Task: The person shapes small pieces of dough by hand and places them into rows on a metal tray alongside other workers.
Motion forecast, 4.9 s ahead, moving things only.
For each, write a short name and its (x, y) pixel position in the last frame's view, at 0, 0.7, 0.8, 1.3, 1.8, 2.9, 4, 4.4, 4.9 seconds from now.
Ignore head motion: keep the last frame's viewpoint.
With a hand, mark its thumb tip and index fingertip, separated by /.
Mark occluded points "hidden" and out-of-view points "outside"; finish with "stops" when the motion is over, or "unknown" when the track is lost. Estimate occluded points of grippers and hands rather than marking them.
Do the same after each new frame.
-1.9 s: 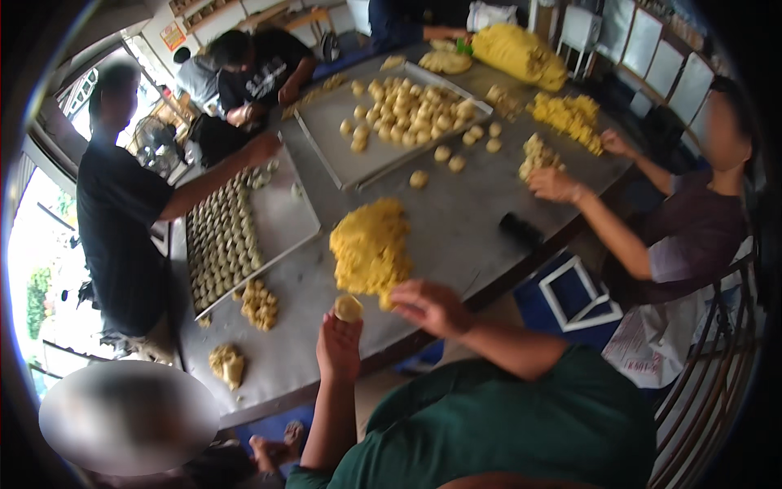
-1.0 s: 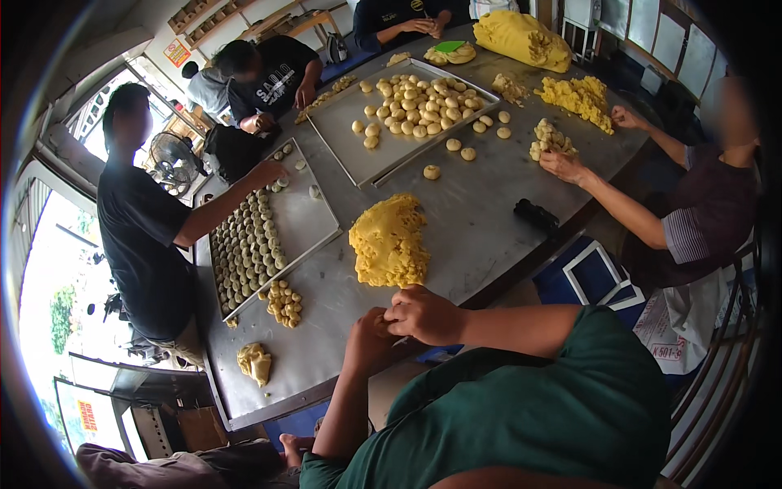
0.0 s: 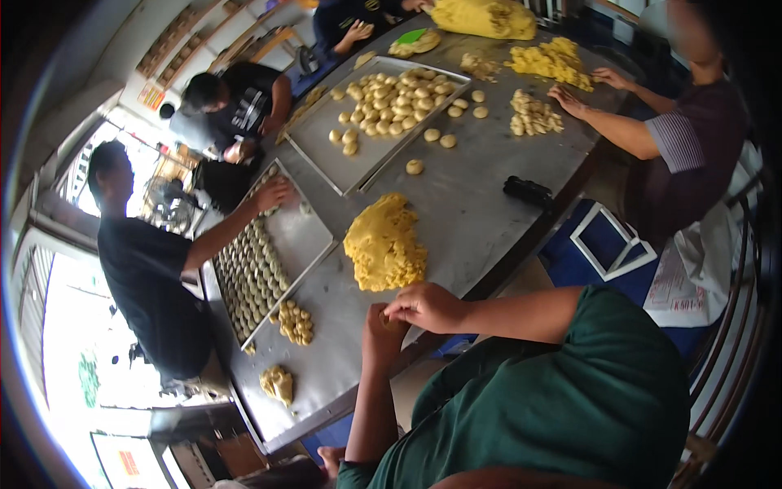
pale dough wrapper: (385, 317) (376, 321) (372, 314) (386, 312) (376, 338) hidden hidden hidden hidden
pale dough wrapper: hidden hidden hidden hidden hidden (282, 329) (358, 323) stops
left hand: (408, 319)/(388, 306) (364, 311)/(347, 288) (362, 315)/(345, 293) (362, 303)/(340, 293) (362, 313)/(355, 301) (287, 324)/(279, 327) (365, 323)/(356, 315) stops
right hand: (394, 329)/(388, 318) (382, 308)/(376, 316) (380, 319)/(378, 310) (387, 317)/(380, 303) (437, 233)/(436, 222) (437, 232)/(434, 225) (425, 255)/(423, 249) (429, 265)/(432, 262) (415, 248)/(404, 237)

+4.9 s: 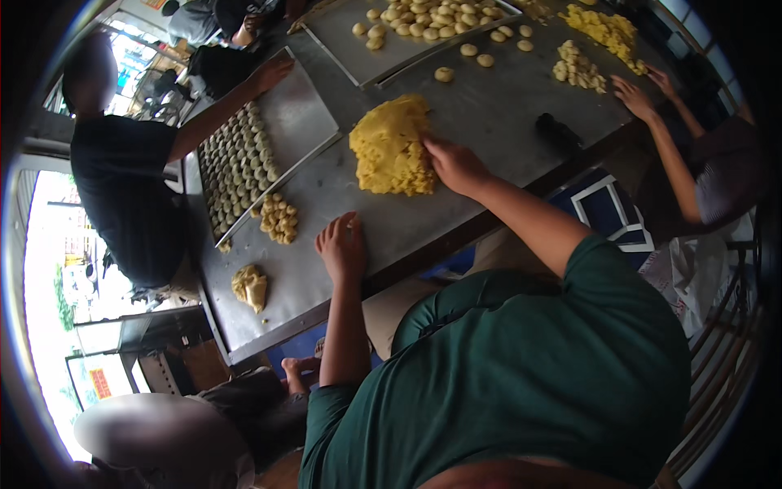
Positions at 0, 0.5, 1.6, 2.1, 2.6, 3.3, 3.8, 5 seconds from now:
pale dough wrapper: (351, 225) (349, 226) (350, 226) (348, 223) (353, 224) (350, 225) (334, 238) (342, 234)
small lump of yellow filling: hidden (440, 166) (451, 158) (429, 137) (441, 164) (473, 150) (457, 148) (463, 135)
left hand: (357, 223)/(349, 212) (358, 224)/(351, 217) (357, 222)/(349, 217) (355, 221)/(346, 215) (360, 220)/(351, 214) (355, 221)/(348, 215) (337, 221)/(333, 227) (339, 230)/(334, 231)
right hand: (433, 155)/(424, 141) (449, 166)/(442, 158) (457, 167)/(450, 154) (437, 139)/(436, 140) (457, 158)/(444, 147) (472, 150)/(466, 131) (456, 144)/(451, 128) (463, 139)/(454, 126)

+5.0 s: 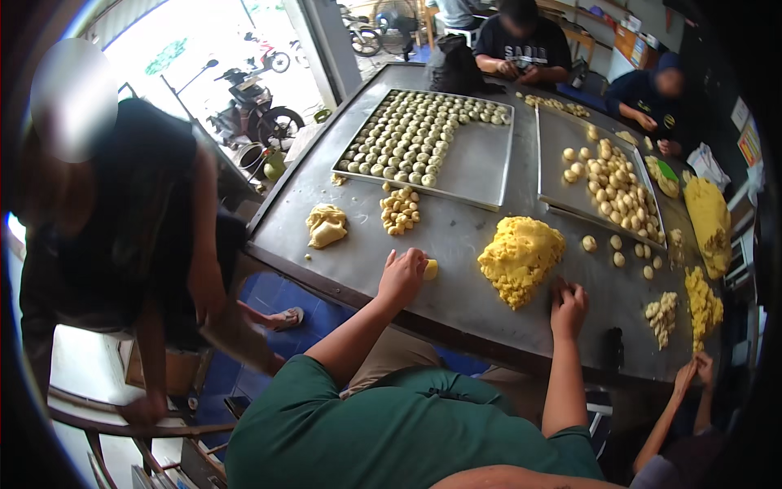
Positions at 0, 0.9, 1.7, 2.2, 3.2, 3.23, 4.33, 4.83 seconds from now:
pale dough wrapper: (429, 269) (494, 307) (485, 303) (481, 300) (482, 280) (480, 278) (436, 292) hidden
small lump of yellow filling: (561, 291) (506, 301) hidden hidden hidden hidden hidden hidden
left hand: (430, 264)/(425, 261) (489, 330)/(493, 309) (482, 320)/(482, 298) (481, 315)/(478, 295) (473, 267)/(475, 235) (478, 267)/(479, 237) (458, 272)/(457, 258) (436, 274)/(444, 257)
right hand: (558, 294)/(562, 280) (487, 322)/(482, 313) (485, 313)/(478, 300) (479, 311)/(476, 302) (479, 284)/(472, 274) (482, 285)/(477, 275) (552, 297)/(558, 292) (555, 307)/(560, 302)

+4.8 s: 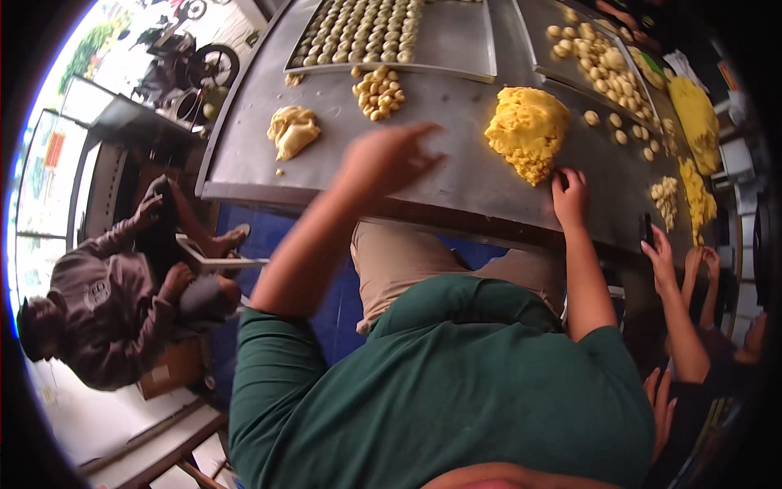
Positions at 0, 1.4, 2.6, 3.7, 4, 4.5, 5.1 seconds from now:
pale dough wrapper: hidden hidden hidden (389, 93) (390, 151) stops
left hand: (428, 155)/(431, 133) (342, 306)/(339, 310) (327, 269)/(324, 269) (400, 97)/(393, 88) (410, 165)/(411, 156) (400, 164)/(397, 151) (403, 155)/(402, 147)
right hand: (556, 175)/(559, 169) (534, 170)/(542, 151) (540, 164)/(545, 153) (533, 170)/(546, 158) (524, 203)/(530, 188) (522, 187)/(524, 176) (521, 185)/(526, 172)

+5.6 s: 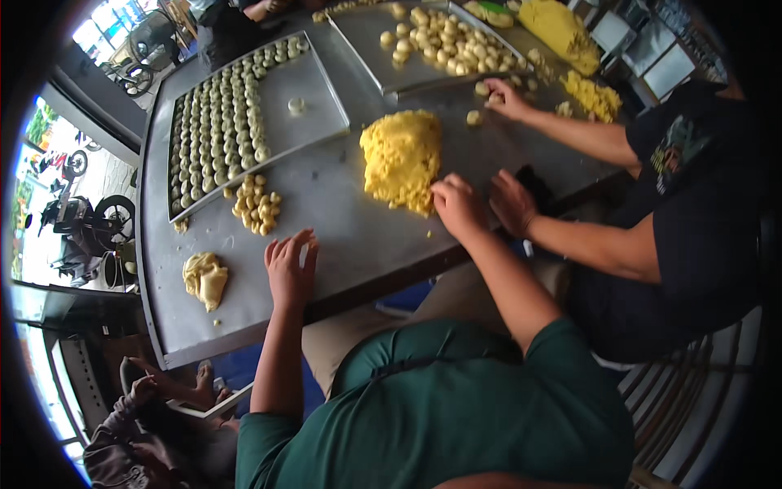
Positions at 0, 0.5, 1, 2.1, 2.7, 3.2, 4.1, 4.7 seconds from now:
small lump of yellow filling: (433, 198) (461, 198) (441, 200) (445, 205) hidden hidden (460, 187) (448, 200)
left hand: (314, 244)/(312, 234) (319, 248)/(312, 239) (317, 248)/(310, 239) (316, 243)/(310, 234) (316, 241)/(309, 230) (305, 249)/(302, 245) (293, 196)/(292, 206) (294, 248)/(291, 245)
right hand: (442, 194)/(436, 188) (464, 210)/(462, 196) (448, 198)/(444, 190) (448, 214)/(444, 203) (471, 195)/(467, 178) (447, 200)/(441, 184) (451, 195)/(458, 169) (451, 209)/(455, 194)

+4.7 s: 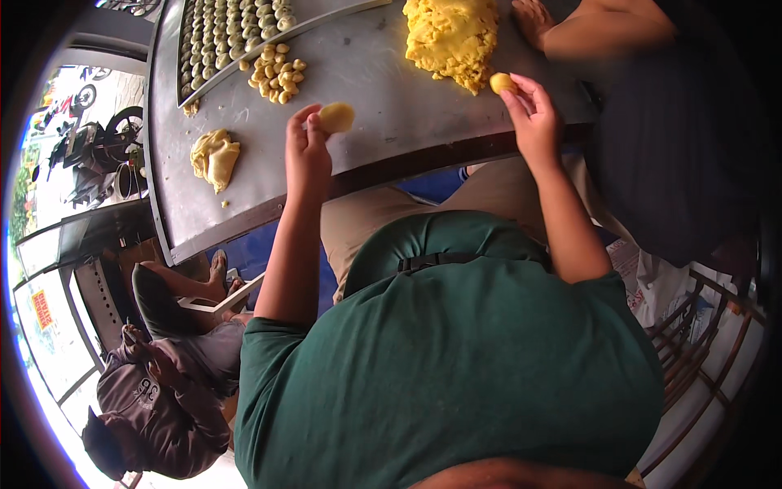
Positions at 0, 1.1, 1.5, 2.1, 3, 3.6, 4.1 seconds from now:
pale dough wrapper: (335, 117) (387, 124) (401, 119) (398, 120) (358, 101) (337, 130) hidden
small lump of yellow filling: (501, 83) (392, 121) hidden hidden hidden hidden hidden
left hand: (317, 116)/(313, 115) (422, 152)/(395, 123) (409, 143)/(394, 121) (407, 106)/(398, 75) (338, 80)/(308, 55) (346, 120)/(336, 105) (307, 88)/(300, 67)
right hand: (503, 93)/(509, 78) (400, 143)/(391, 137) (401, 139)/(398, 134) (407, 93)/(388, 110) (419, 87)/(417, 68) (481, 83)/(491, 63) (483, 85)/(494, 67)

